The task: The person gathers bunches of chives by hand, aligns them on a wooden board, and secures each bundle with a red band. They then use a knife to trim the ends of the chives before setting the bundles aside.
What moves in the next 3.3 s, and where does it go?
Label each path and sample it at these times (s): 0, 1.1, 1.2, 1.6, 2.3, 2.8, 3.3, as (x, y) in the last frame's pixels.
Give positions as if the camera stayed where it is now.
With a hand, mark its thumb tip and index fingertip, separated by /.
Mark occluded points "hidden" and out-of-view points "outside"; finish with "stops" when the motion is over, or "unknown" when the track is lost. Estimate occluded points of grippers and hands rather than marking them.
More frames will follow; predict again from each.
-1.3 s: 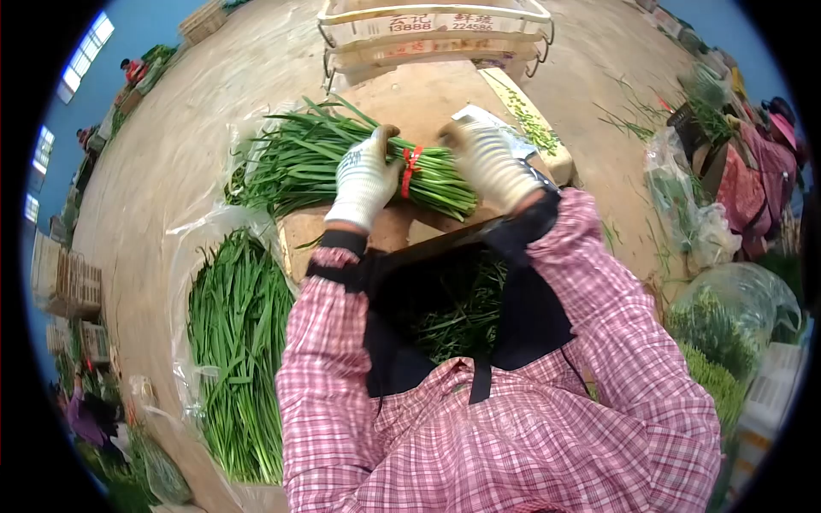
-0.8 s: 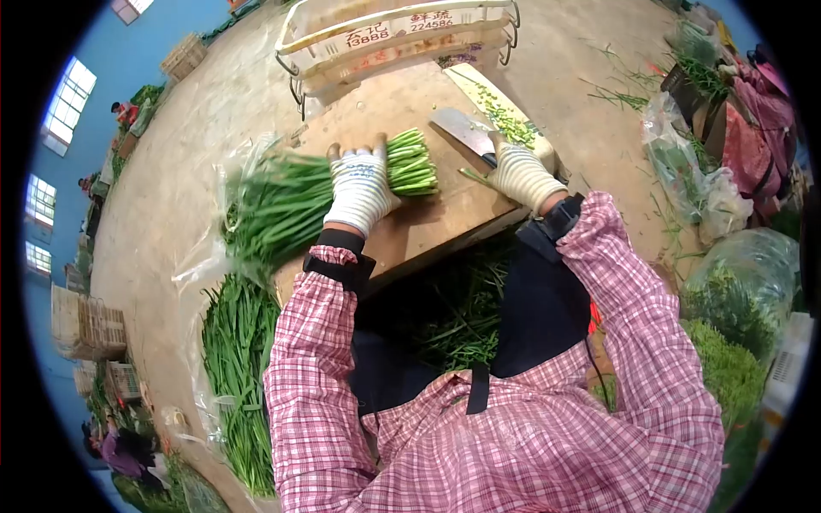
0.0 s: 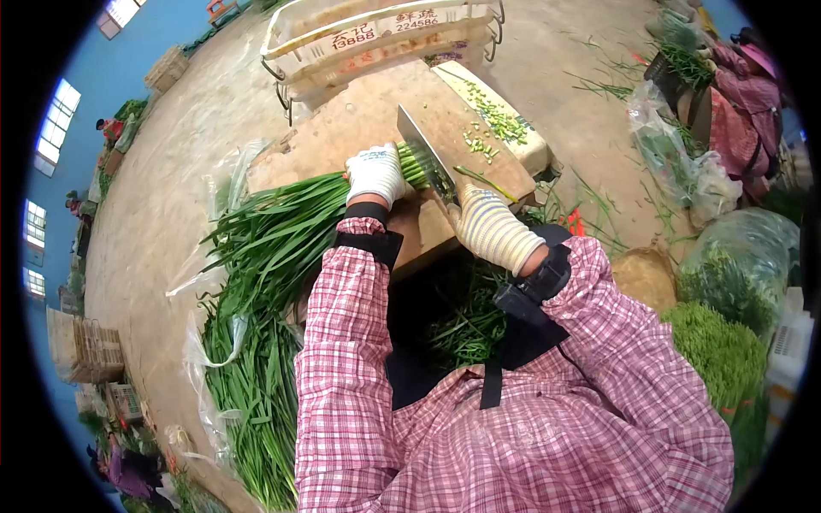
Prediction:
chive bundle with red band: (314, 208) (319, 199) (321, 201) (315, 197) (323, 206) (312, 209) (374, 229)
cleaver with black handle: (430, 160) (412, 141) (408, 139) (440, 139) (451, 131) (468, 136) (468, 136)
left hand: (424, 195)/(388, 154) (415, 187)/(390, 158) (414, 186)/(388, 157) (419, 192)/(387, 155) (366, 215)/(328, 145) (340, 232)/(312, 169) (354, 308)/(366, 288)
right hand: (449, 206)/(455, 185) (423, 179)/(428, 180) (416, 181)/(420, 178) (459, 183)/(462, 187) (458, 170)/(467, 120) (384, 193)/(347, 145) (451, 233)/(427, 253)

